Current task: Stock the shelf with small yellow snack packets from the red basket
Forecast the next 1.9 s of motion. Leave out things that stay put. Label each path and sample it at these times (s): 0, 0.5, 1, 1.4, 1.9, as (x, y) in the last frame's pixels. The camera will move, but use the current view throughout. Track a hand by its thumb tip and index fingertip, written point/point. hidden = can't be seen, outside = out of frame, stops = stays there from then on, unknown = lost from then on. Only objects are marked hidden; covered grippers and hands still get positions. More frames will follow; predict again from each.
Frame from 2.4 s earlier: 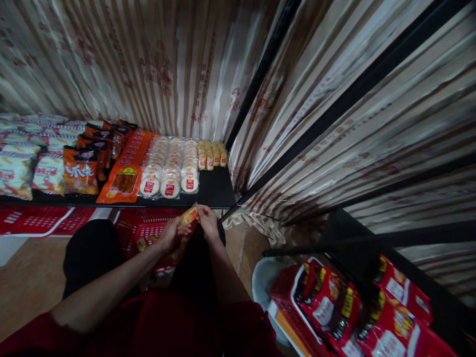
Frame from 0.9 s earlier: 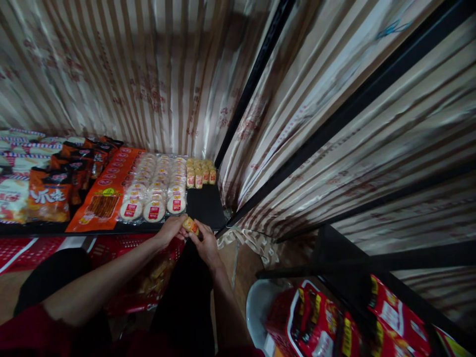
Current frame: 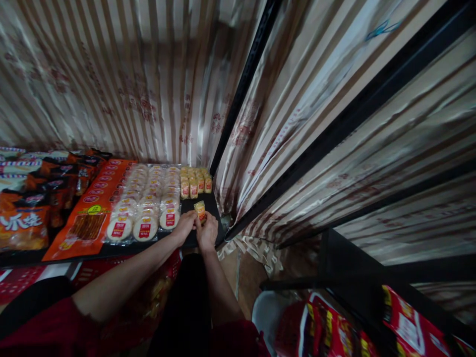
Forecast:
small yellow snack packet: (201, 211) (203, 203) (205, 197) (204, 191) (202, 189)
left hand: (196, 215)/(200, 217) (201, 208)/(202, 205) (206, 204)/(204, 199) (204, 202)/(201, 197) (200, 204)/(198, 197)
right hand: (199, 218)/(203, 213) (203, 214)/(206, 206) (205, 203)/(208, 199) (204, 199)/(207, 196) (203, 196)/(205, 194)

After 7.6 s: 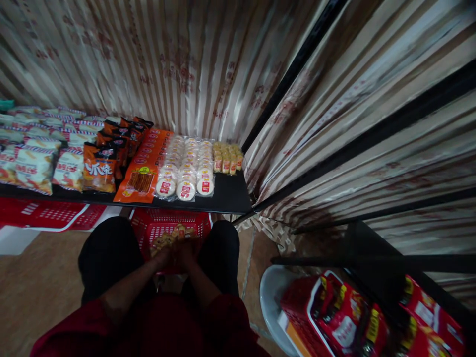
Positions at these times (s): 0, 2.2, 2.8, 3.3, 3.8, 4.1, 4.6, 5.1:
small yellow snack packet: hidden (175, 236) (179, 233) (183, 230) (185, 230) (187, 230) stops

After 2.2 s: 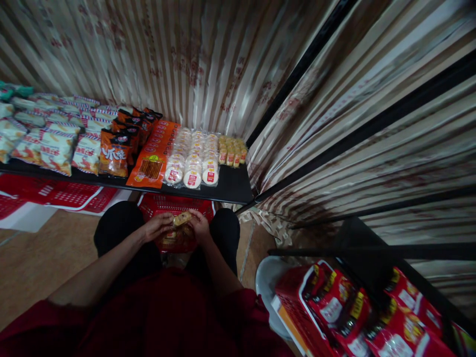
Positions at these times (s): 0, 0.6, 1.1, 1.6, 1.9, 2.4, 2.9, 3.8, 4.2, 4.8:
small yellow snack packet: (182, 219) (186, 216) (190, 214) (192, 213) (194, 213) (195, 212) (196, 212) (198, 214) (200, 212) (205, 210)
left hand: (175, 221)/(172, 220) (180, 223)/(177, 222) (184, 219)/(180, 219) (185, 219)/(186, 216) (187, 220)/(191, 215) (187, 221)/(192, 213) (188, 220)/(193, 216) (192, 224)/(196, 212) (195, 221)/(193, 214) (207, 216)/(202, 212)
right hand: (188, 218)/(189, 212) (192, 212)/(195, 205) (196, 210)/(196, 202) (201, 209)/(199, 204) (204, 210)/(201, 204) (203, 213)/(202, 203) (205, 211)/(203, 204) (206, 208)/(205, 208) (209, 208)/(207, 210) (214, 209)/(212, 213)

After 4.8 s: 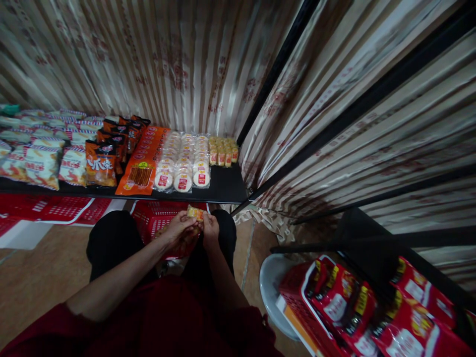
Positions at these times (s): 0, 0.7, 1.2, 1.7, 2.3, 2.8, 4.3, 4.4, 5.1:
small yellow snack packet: (196, 213) (201, 208) (207, 206) (211, 204) (218, 201) (221, 196) (231, 181) (231, 180) (236, 170)
left hand: (197, 219)/(193, 215) (202, 210)/(199, 208) (205, 204)/(206, 203) (210, 202)/(209, 202) (217, 195)/(216, 196) (223, 196)/(219, 194) (226, 183)/(227, 179) (226, 182)/(227, 178) (230, 175)/(233, 169)
right hand: (205, 211)/(204, 216) (209, 213)/(207, 211) (212, 212)/(212, 207) (215, 210)/(214, 206) (221, 205)/(219, 202) (225, 201)/(225, 198) (230, 188)/(234, 181) (231, 187)/(234, 180) (235, 177)/(240, 170)

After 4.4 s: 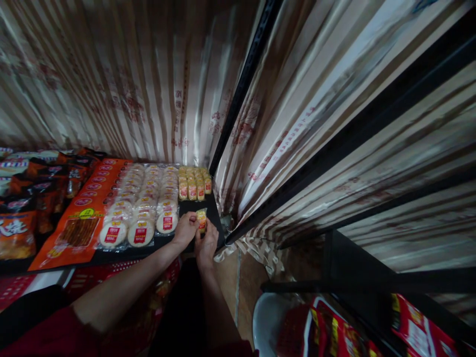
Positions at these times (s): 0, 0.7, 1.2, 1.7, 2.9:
small yellow snack packet: (202, 219) (207, 206) (210, 198) (211, 193) (210, 188)
left hand: (196, 222)/(198, 217) (201, 214)/(203, 205) (207, 210)/(209, 201) (208, 208)/(213, 198) (207, 204)/(209, 195)
right hand: (202, 229)/(206, 219) (207, 214)/(212, 205) (211, 207)/(215, 197) (210, 201)/(213, 196) (209, 201)/(211, 192)

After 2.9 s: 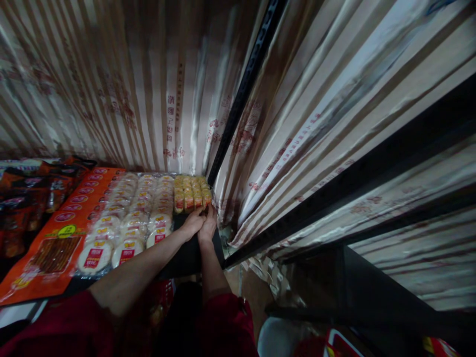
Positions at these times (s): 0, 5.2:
left hand: (205, 219)/(207, 208) (106, 346)/(120, 326)
right hand: (206, 214)/(208, 204) (117, 339)/(121, 327)

